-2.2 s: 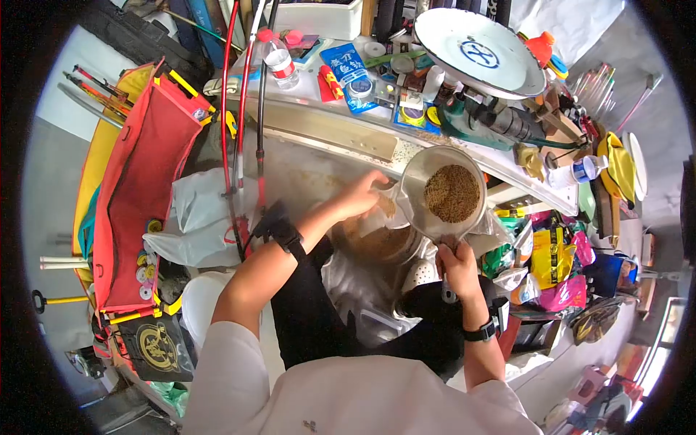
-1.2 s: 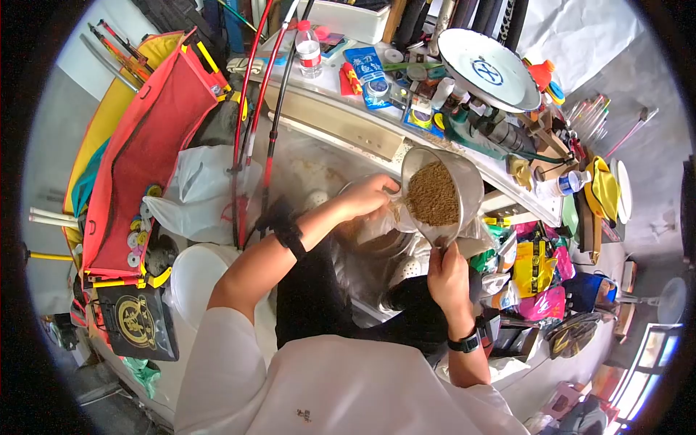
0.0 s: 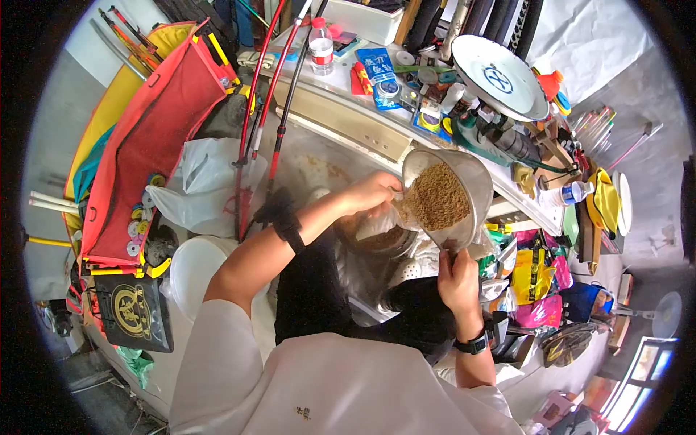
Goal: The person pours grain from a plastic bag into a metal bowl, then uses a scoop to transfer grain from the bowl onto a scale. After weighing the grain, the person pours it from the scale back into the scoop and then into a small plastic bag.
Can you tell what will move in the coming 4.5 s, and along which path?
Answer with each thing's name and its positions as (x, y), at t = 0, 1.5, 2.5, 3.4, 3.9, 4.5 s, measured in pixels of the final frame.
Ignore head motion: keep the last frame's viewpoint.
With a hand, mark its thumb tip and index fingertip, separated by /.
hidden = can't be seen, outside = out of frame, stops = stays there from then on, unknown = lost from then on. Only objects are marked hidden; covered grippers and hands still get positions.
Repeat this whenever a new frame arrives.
clear plastic scoop: (447, 199) (452, 198) (484, 200) (476, 200) (461, 194) (385, 218)
clear zip plastic bag: (387, 217) (402, 219) (392, 220) (391, 199) (395, 187) (395, 186)
left hand: (393, 196)/(401, 192) (394, 194)/(392, 199) (386, 200)/(397, 197) (384, 195)/(387, 186) (388, 194)/(393, 185) (378, 228)/(382, 223)
right hand: (445, 253)/(450, 253) (448, 247)/(453, 239) (450, 239)/(455, 241) (447, 221)/(455, 223) (443, 221)/(446, 223) (381, 239)/(382, 235)

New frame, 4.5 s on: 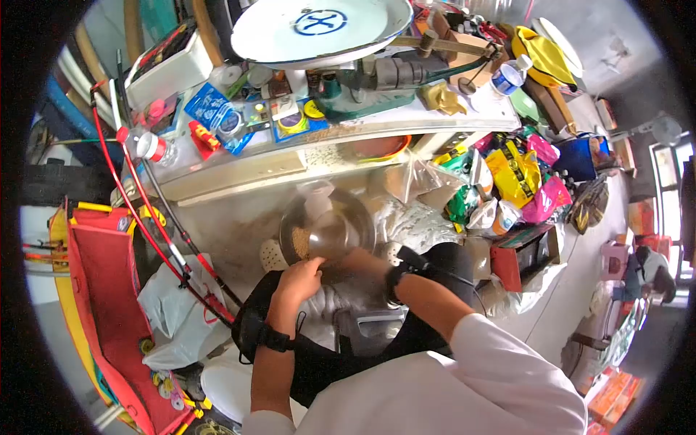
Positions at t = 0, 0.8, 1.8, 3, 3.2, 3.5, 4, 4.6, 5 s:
clear zip plastic bag: (316, 200) (316, 200) (316, 200) (316, 200) (316, 200) (316, 200) (316, 200) (311, 209) (295, 208)
left hand: (319, 272)/(322, 261) (323, 242)/(326, 222) (327, 218)/(320, 198) (326, 240)/(323, 222) (321, 246)/(319, 227) (337, 258)/(334, 239) (347, 281)/(349, 277) (332, 275)/(333, 273) (327, 275)/(328, 272)
right hand: (335, 269)/(335, 260) (323, 244)/(316, 233) (317, 211)/(318, 188) (313, 235)/(313, 228) (311, 241)/(312, 235) (318, 222)/(320, 210) (331, 216)/(331, 202) (313, 205)/(316, 203) (305, 207)/(305, 202)

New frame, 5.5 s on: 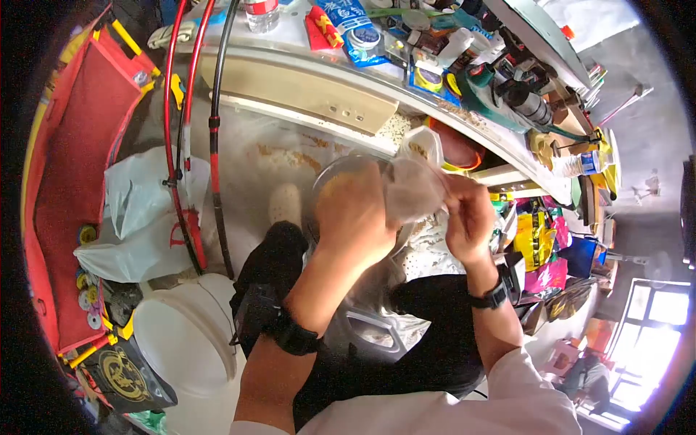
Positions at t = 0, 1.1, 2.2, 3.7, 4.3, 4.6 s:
clear plastic scoop: (363, 223) (363, 223) hidden (360, 229) (384, 208) (381, 188)
clear zip plastic bag: (414, 185) (508, 226) (468, 193) (522, 209) (524, 164) (500, 169)
left hand: (393, 215)/(368, 165) (455, 301)/(467, 217) (437, 257)/(426, 170) (401, 264)/(397, 269) (404, 249)/(403, 250) (400, 246)/(399, 242)
right hand: (450, 191)/(453, 192) (614, 237)/(612, 246) (426, 252)/(419, 199) (522, 213)/(507, 189) (527, 205)/(524, 177) (532, 206)/(542, 173)

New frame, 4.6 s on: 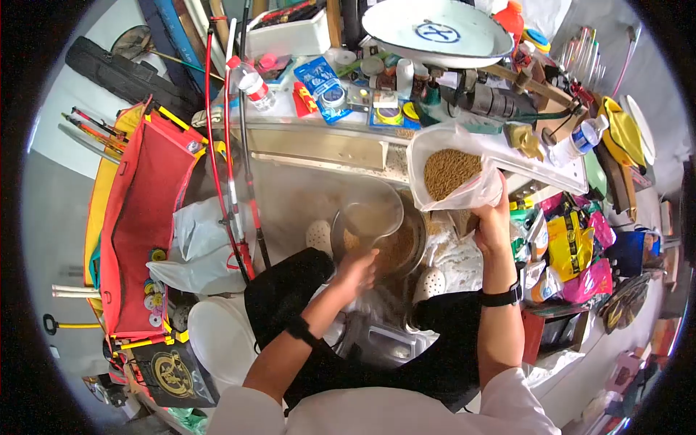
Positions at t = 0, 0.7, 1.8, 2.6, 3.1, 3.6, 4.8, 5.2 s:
clear plastic scoop: (371, 212) (393, 215) (403, 216) (401, 219) (399, 216) (378, 208) (378, 198) (398, 215)
clear zip plastic bag: (455, 174) (451, 181) (446, 189) (446, 190) (453, 197) (452, 196) (356, 215) (359, 216)
left hand: (371, 254)/(377, 253) (378, 269)/(388, 270) (387, 269)/(393, 272) (390, 269)/(393, 275) (383, 269)/(389, 273) (365, 266)/(373, 268) (362, 262)/(370, 267) (384, 291)/(391, 294)
right hand: (471, 200)/(488, 165) (467, 193)/(483, 166) (461, 185)/(469, 159) (465, 184)/(470, 160) (468, 174)/(457, 173) (457, 184)/(435, 183) (402, 216)/(405, 214) (425, 284)/(410, 275)

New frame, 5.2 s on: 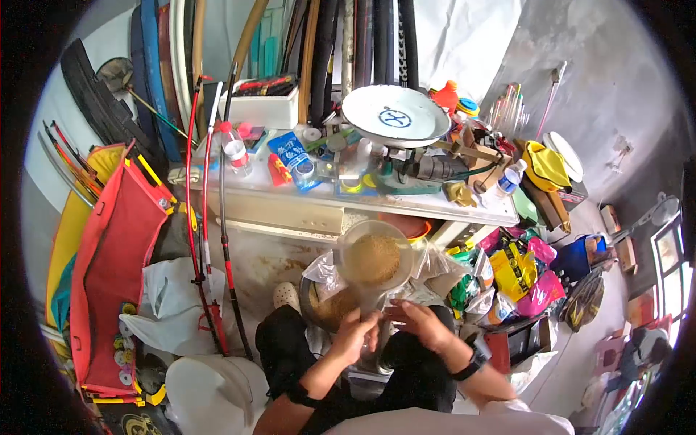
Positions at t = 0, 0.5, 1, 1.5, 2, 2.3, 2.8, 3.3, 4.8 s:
clear plastic scoop: (374, 259) (439, 272) (486, 228) (480, 107) (457, 94) (447, 91) (436, 86) (431, 85) (429, 82)
left hand: (375, 314)/(380, 318) (410, 373)/(417, 356) (360, 351)/(363, 344) (361, 343)/(359, 338) (370, 336)/(371, 333) (376, 332)/(374, 329) (378, 329)/(380, 325) (380, 327)/(381, 324) (385, 324)/(385, 322)
right hand: (405, 303)/(390, 303) (438, 317)/(431, 324) (496, 275)/(489, 283) (489, 134)/(488, 138) (471, 124)/(468, 130) (462, 122)/(460, 131) (454, 121)/(457, 131) (451, 119)/(452, 129) (449, 118)/(453, 128)

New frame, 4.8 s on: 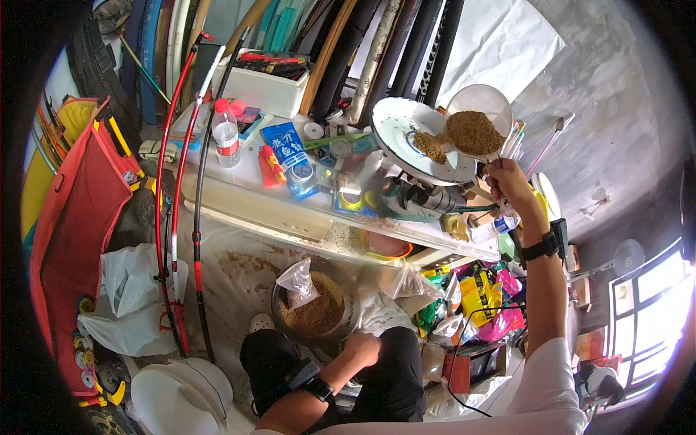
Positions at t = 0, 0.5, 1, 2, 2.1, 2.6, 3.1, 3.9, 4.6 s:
clear plastic scoop: (478, 123) (476, 121) (475, 118) (470, 113) (468, 109) (405, 229) (346, 281) (358, 278) (366, 280)
scale's sliding weight: hidden hidden hidden hidden hidden hidden (477, 184) (475, 182) (489, 195)
left hand: (371, 351)/(370, 348) (371, 353)/(370, 348) (371, 352)/(370, 348) (372, 349)/(371, 345) (373, 347)/(373, 342) (403, 341)/(410, 317) (377, 320)/(385, 314) (375, 313)/(376, 314) (382, 317)/(384, 321)
right hand: (488, 167)/(488, 178) (486, 167)/(488, 180) (485, 167)/(488, 177) (486, 165)/(491, 167) (484, 168)/(491, 169) (409, 306)/(402, 306) (381, 334)/(379, 338) (455, 197)/(468, 177) (482, 202)/(489, 190)

